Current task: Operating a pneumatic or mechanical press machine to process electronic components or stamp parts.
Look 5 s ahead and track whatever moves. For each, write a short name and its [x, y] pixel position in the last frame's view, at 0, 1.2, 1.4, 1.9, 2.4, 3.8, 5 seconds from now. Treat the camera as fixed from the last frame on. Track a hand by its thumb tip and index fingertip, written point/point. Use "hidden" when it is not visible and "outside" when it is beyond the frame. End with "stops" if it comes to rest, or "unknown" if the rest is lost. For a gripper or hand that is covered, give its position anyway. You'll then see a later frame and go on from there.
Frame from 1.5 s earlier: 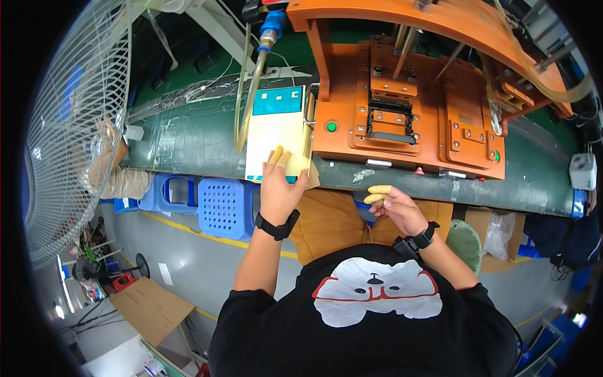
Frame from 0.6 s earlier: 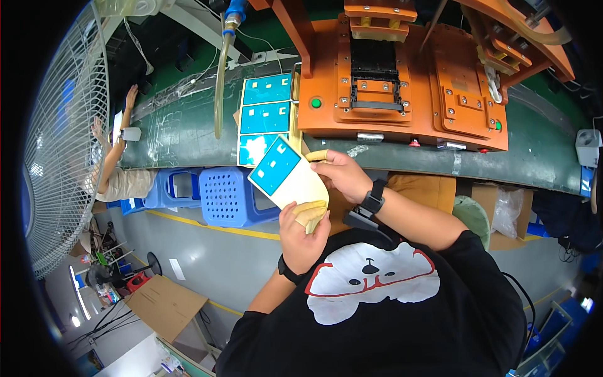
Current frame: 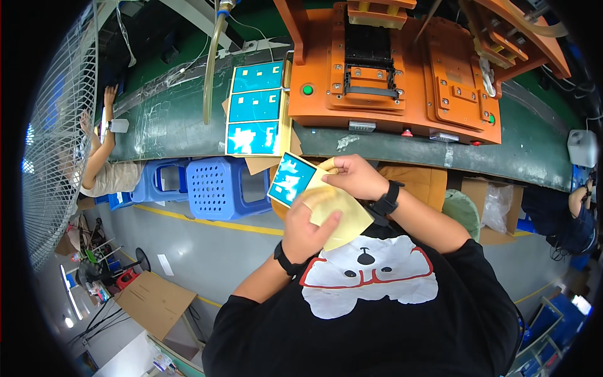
yellow backing sheet: [325, 203] [465, 229] [447, 222] [447, 222] [447, 222] hidden hidden
blue adhesive film: [291, 179] [344, 145] [367, 157] [364, 161] [356, 76] [370, 60] [371, 46]
black phone frame: [369, 61] [369, 61] [369, 61] [369, 63] [514, 164] hidden hidden
left hand: [342, 214]/[332, 194] [295, 149]/[298, 135] [321, 151]/[325, 137] [333, 162]/[336, 144] [330, 43]/[330, 35] [330, 45]/[327, 17] [397, 237]/[410, 202]
right hand: [320, 179]/[313, 175] [457, 243]/[455, 245] [472, 230]/[467, 233] [375, 101]/[377, 93] [562, 187]/[560, 170] [453, 36]/[455, 33] [420, 211]/[412, 185]

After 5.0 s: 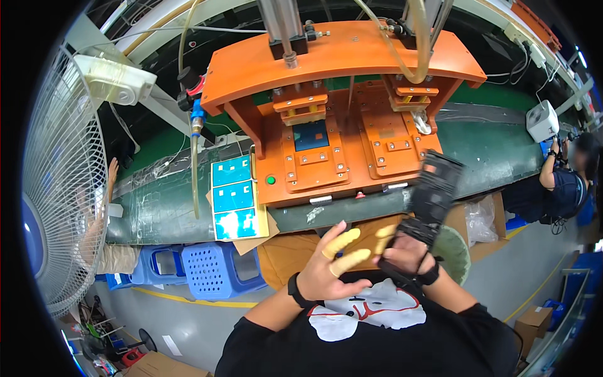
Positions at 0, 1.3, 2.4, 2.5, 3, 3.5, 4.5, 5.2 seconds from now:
blue adhesive film: [310, 135] hidden hidden hidden hidden hidden hidden [461, 114]
blue adhesive film: [236, 224] [236, 224] [236, 224] [236, 224] [236, 224] [243, 224] [287, 251] [300, 144]
black phone frame: [429, 207] [313, 158] [312, 149] [314, 152] [314, 152] [314, 152] [308, 142] [467, 122]
left hand: [368, 281]/[367, 251] [305, 191]/[315, 157] [313, 186]/[313, 145] [314, 195]/[308, 145] [256, 214]/[243, 195] [268, 233]/[257, 220] [261, 246]/[262, 241] [279, 110]/[276, 97]
right hand: [388, 254]/[375, 236] [347, 205]/[331, 208] [359, 221]/[347, 225] [357, 222]/[345, 227] [338, 223]/[329, 228] [275, 226]/[275, 230] [324, 168]/[319, 161] [489, 151]/[485, 144]

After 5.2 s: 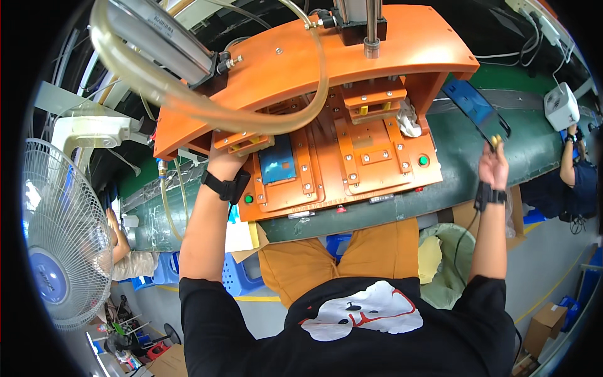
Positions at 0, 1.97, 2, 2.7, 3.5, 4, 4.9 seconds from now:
blue adhesive film: [216, 217] [216, 217] [216, 217] [216, 217] [216, 217] [216, 217] [167, 251]
black phone frame: hidden [435, 210] [420, 215] [276, 172] stops
left hand: [251, 127]/[248, 112] [334, 294]/[335, 268] [346, 303]/[349, 276] [277, 198]/[275, 165] [268, 219]/[256, 199] [253, 218]/[238, 207] [160, 261]/[164, 256]
right hand: [501, 145]/[497, 137] [407, 256]/[401, 240] [389, 265]/[379, 248] [326, 232]/[311, 229] [339, 237]/[330, 233] [277, 261]/[271, 247] [290, 219]/[276, 200]

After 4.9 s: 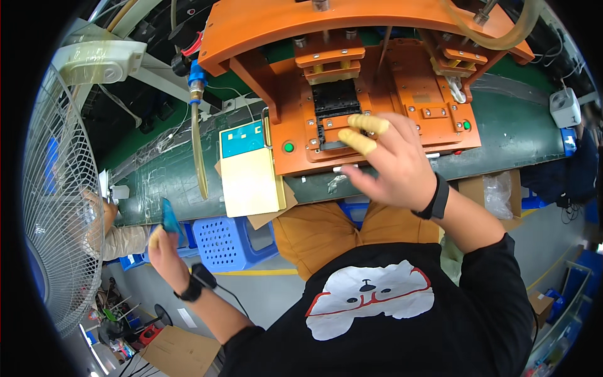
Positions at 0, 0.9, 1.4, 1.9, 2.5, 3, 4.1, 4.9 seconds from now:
blue adhesive film: [171, 219] [334, 116] [367, 82] [330, 95] [334, 91] stops
black phone frame: [337, 111] [514, 125] [463, 106] hidden hidden hidden hidden hidden
left hand: [160, 232]/[164, 227] [293, 93]/[293, 76] [272, 55]/[309, 40] [299, 65]/[307, 58] [341, 221]/[341, 221] [350, 187]/[348, 191] [347, 184]/[335, 196] [346, 174]/[353, 183]
right hand: [353, 166]/[347, 141] [536, 164]/[531, 156] [463, 70]/[455, 68] [470, 157]/[473, 145] [453, 154]/[464, 139] [459, 151]/[467, 131] [458, 154]/[469, 133] [462, 151]/[470, 134]

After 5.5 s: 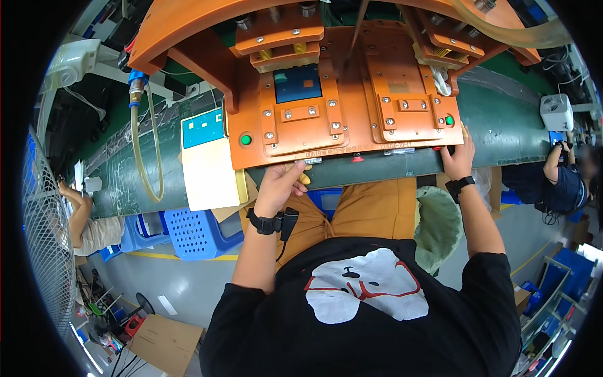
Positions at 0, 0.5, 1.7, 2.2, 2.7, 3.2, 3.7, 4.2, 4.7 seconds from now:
left hand: [299, 160]/[307, 172] [300, 161]/[307, 172] [296, 160]/[306, 170] [286, 159]/[301, 167] [277, 161]/[293, 167] [269, 162]/[284, 167] [263, 178]/[274, 175] [269, 170]/[282, 171] [325, 227]/[325, 222]
right hand: [444, 143]/[454, 126] [445, 144]/[454, 127] [444, 143]/[453, 126] [443, 142]/[453, 125] [441, 142]/[452, 125] [451, 119]/[454, 116] [420, 26]/[434, 20] [473, 56]/[476, 52] [462, 247]/[436, 198]

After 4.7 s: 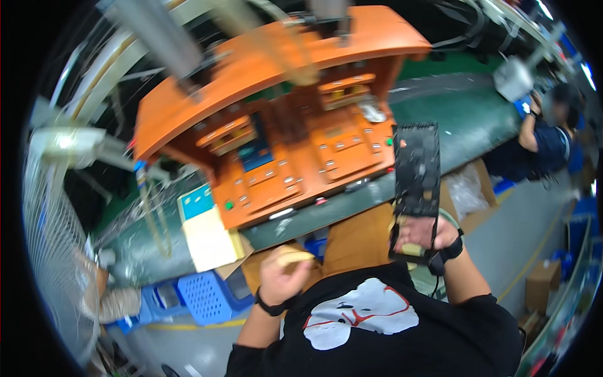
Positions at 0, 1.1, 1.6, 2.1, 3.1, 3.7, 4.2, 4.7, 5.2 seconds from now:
yellow backing sheet: [205, 228] [205, 228] [205, 228] [208, 229] [262, 265] [269, 265] [379, 199] [420, 241] hidden
blue adhesive film: [197, 202] [197, 202] [197, 202] [201, 202] [247, 247] [267, 259] [254, 280] [283, 255] hidden
black phone frame: [416, 187] [260, 166] stops
left hand: [307, 263]/[306, 258] [260, 203]/[255, 163] [243, 230]/[224, 209] [239, 260]/[226, 249] [297, 297]/[290, 292] [290, 274]/[279, 264] [209, 293]/[208, 285] [268, 261]/[264, 249] [272, 256]/[267, 242]
right hand: [437, 247]/[398, 212] [341, 245]/[328, 232] [322, 251]/[312, 241] [310, 247]/[303, 240] [266, 259]/[260, 253] [288, 278]/[286, 273] [397, 201]/[392, 198] [437, 241]/[433, 246] [282, 210]/[273, 191]

